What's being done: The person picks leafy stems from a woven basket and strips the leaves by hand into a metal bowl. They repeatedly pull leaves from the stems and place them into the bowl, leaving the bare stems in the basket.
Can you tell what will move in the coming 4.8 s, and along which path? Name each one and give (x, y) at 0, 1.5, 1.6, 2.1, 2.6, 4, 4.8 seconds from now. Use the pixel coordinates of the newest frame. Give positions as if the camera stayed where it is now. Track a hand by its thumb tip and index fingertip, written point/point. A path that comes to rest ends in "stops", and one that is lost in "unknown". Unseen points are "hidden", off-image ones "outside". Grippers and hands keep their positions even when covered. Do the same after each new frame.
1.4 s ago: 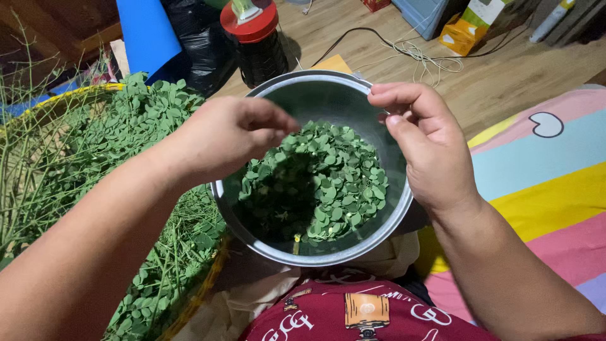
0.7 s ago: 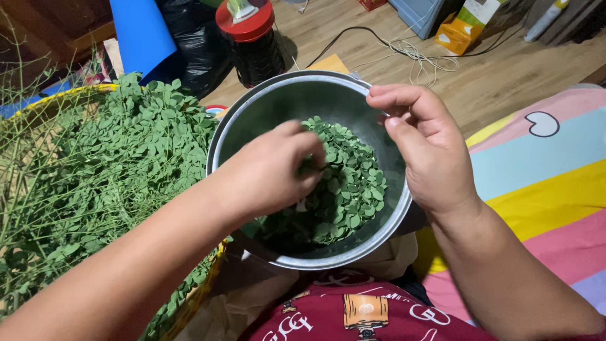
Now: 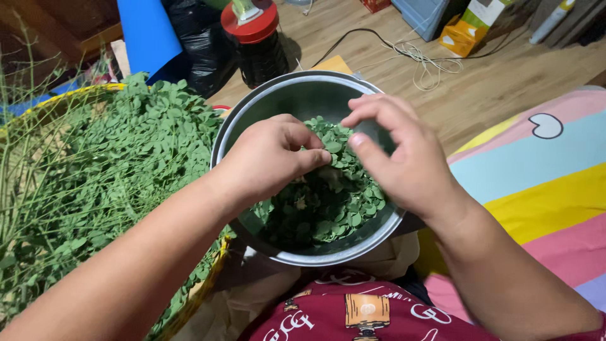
left hand: (326, 160)/(315, 159) (298, 159)/(295, 156) (280, 158)/(275, 157) (158, 219)/(158, 217) (177, 276)/(175, 259) (197, 284)/(191, 262) (44, 336)/(35, 330)
right hand: (357, 141)/(354, 126) (340, 158)/(342, 150) (337, 158)/(337, 148) (334, 155)/(329, 146) (317, 227)/(272, 173) (270, 204)/(274, 188) (145, 266)/(137, 250)

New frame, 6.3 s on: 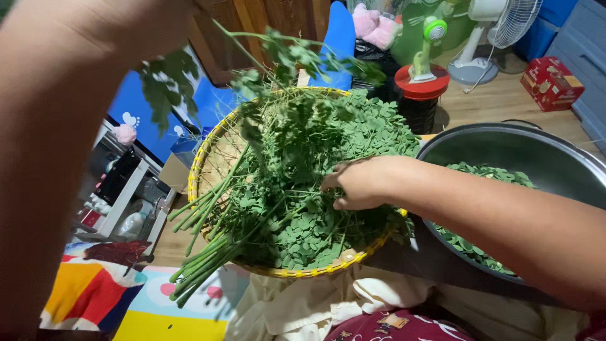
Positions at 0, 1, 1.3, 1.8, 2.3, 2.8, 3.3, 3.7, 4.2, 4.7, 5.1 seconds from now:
leafy moringa branch: (260, 76) (265, 69) (225, 57) (210, 51) (247, 49) (236, 36) (180, 30) (200, 52) (291, 88) (360, 107) (370, 113)
right hand: (338, 207)/(322, 188) (275, 71)/(269, 61) (289, 102)/(295, 83) (332, 64)/(337, 35) (281, 95)/(292, 69) (293, 65)/(282, 59) (299, 133)/(297, 130) (346, 111)/(336, 107) (468, 103)/(447, 102) (478, 174)/(464, 151) (481, 166)/(484, 157)

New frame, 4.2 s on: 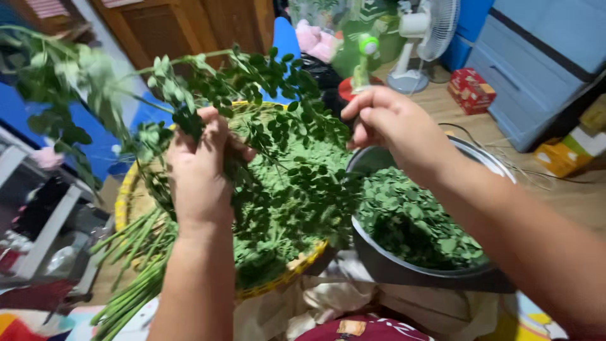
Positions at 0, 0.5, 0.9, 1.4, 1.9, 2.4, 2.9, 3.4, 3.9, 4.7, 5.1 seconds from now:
leafy moringa branch: (194, 109) (268, 124) (279, 129) (268, 132) (249, 125) (270, 142) (253, 138) (256, 141) (252, 146) (224, 95) (290, 126)
left hand: (212, 123)/(215, 114) (296, 142)/(298, 139) (311, 133)/(319, 136) (289, 134)/(294, 128) (270, 126)/(273, 117) (306, 142)/(316, 141) (266, 147)/(262, 139) (270, 155)/(277, 142) (275, 149)/(274, 139) (226, 116)/(228, 114) (316, 130)/(312, 116)
right hand: (363, 115)/(346, 115) (375, 177)/(365, 157) (382, 169)/(384, 161) (401, 164)/(406, 160) (415, 154)/(403, 137) (403, 169)/(399, 166) (416, 166)/(412, 164) (406, 164)/(392, 151) (416, 173)/(412, 175) (422, 180)/(416, 173) (438, 126)/(422, 123)

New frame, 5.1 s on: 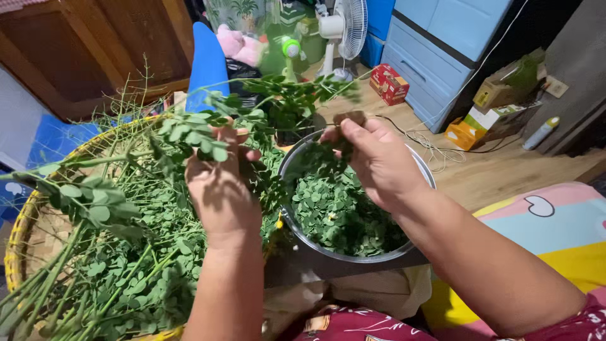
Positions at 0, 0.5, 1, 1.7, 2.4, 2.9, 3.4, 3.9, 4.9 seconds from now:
leafy moringa branch: (199, 140) (195, 145) (168, 153) (216, 157) (151, 161) (184, 141) (212, 146) (207, 148) (175, 149)
left hand: (228, 141)/(224, 126) (227, 145)/(229, 133) (168, 154)/(175, 141) (248, 166)/(255, 154) (158, 162)/(167, 146) (225, 153)/(220, 146) (271, 155)/(272, 151) (266, 156)/(267, 151) (210, 155)/(207, 152)
right hand: (348, 122)/(335, 121) (345, 145)/(339, 140) (353, 160)/(355, 156) (326, 145)/(321, 140) (342, 160)/(344, 157) (376, 112)/(363, 103) (287, 164)/(288, 149) (307, 161)/(312, 156) (352, 145)/(356, 139)

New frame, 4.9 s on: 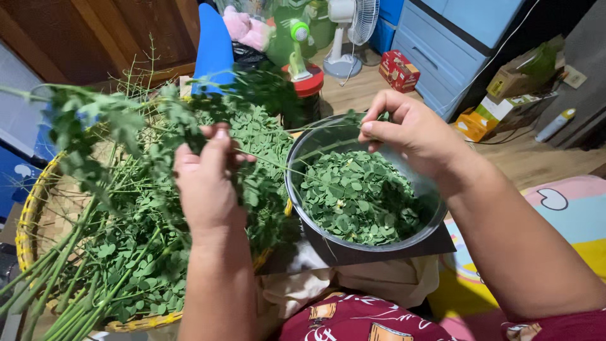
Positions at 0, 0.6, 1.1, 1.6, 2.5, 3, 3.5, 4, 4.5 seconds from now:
leafy moringa branch: (185, 128) (214, 121) (203, 124) (161, 127) (235, 117) (181, 118) (105, 101) (274, 150) (284, 136)
left hand: (220, 135)/(217, 132) (263, 142)/(262, 139) (251, 143)/(250, 141) (206, 131)/(206, 126) (281, 120)/(279, 95) (234, 103)/(240, 94) (141, 95)/(162, 95) (295, 173)/(308, 179) (313, 185)/(312, 168)
right hand: (366, 128)/(369, 123) (370, 161)/(380, 150) (359, 154)/(363, 154) (348, 165)/(333, 146) (310, 145)/(310, 150) (328, 156)/(328, 153) (345, 165)/(336, 155) (386, 53)/(351, 56) (303, 137)/(284, 131)

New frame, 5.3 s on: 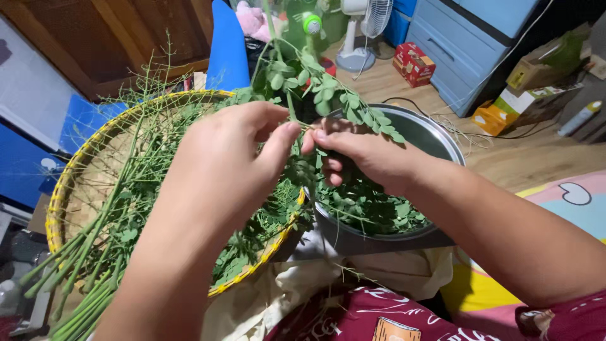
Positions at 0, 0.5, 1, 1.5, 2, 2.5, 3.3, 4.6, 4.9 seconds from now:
leafy moringa branch: (303, 118) (277, 106) (308, 105) (273, 65) (202, 69) (360, 105) (456, 72) (372, 98) (366, 79)
left hand: (288, 128)/(281, 125) (278, 118)/(270, 136) (313, 115)/(302, 133) (274, 81)/(272, 95) (227, 56)/(228, 71) (352, 100)/(350, 92) (356, 110)/(345, 109) (352, 39)/(348, 33) (331, 42)/(328, 41)
right hand: (316, 134)/(309, 150) (367, 104)/(350, 89) (319, 134)/(310, 130) (340, 134)/(344, 136) (352, 153)/(346, 139) (349, 114)/(337, 112) (452, 67)/(441, 71) (373, 115)/(357, 118) (415, 120)/(399, 87)

